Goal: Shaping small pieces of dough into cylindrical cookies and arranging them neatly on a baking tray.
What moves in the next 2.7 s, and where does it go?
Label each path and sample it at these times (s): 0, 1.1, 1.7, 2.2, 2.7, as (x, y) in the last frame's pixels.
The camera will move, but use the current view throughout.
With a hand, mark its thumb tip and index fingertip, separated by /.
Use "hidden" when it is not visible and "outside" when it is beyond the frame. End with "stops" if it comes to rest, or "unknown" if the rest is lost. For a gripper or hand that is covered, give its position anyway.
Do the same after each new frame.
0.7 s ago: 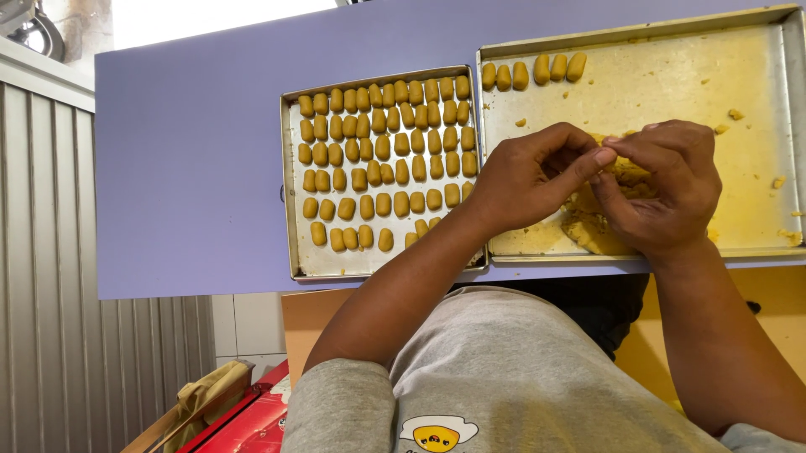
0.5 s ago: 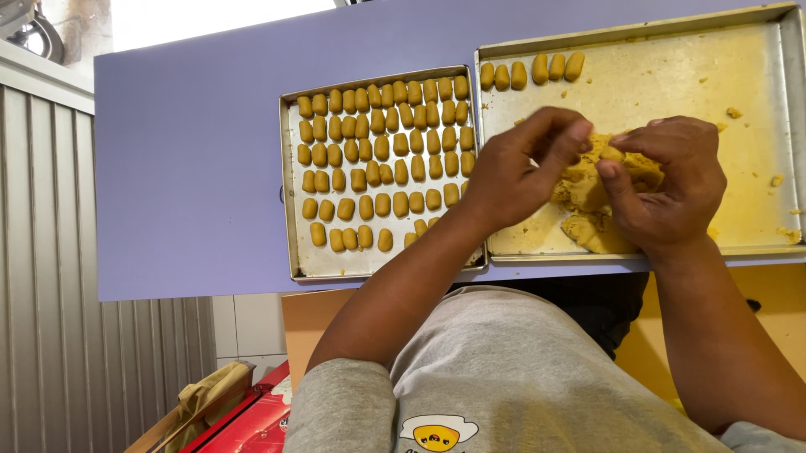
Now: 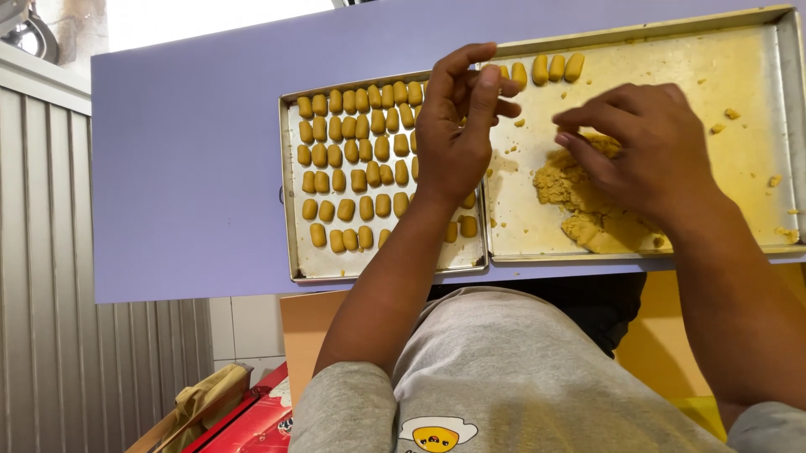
small piece of yellow dough: hidden hidden (525, 163) (510, 182) (718, 119)
left hand: (494, 76)/(496, 51) (487, 82)/(493, 57) (495, 90)/(497, 64) (487, 92)/(502, 70) (479, 93)/(497, 70)
right hand: (562, 135)/(563, 124) (498, 194)/(499, 180) (524, 165)/(521, 155) (521, 178)/(517, 172) (711, 127)/(714, 106)

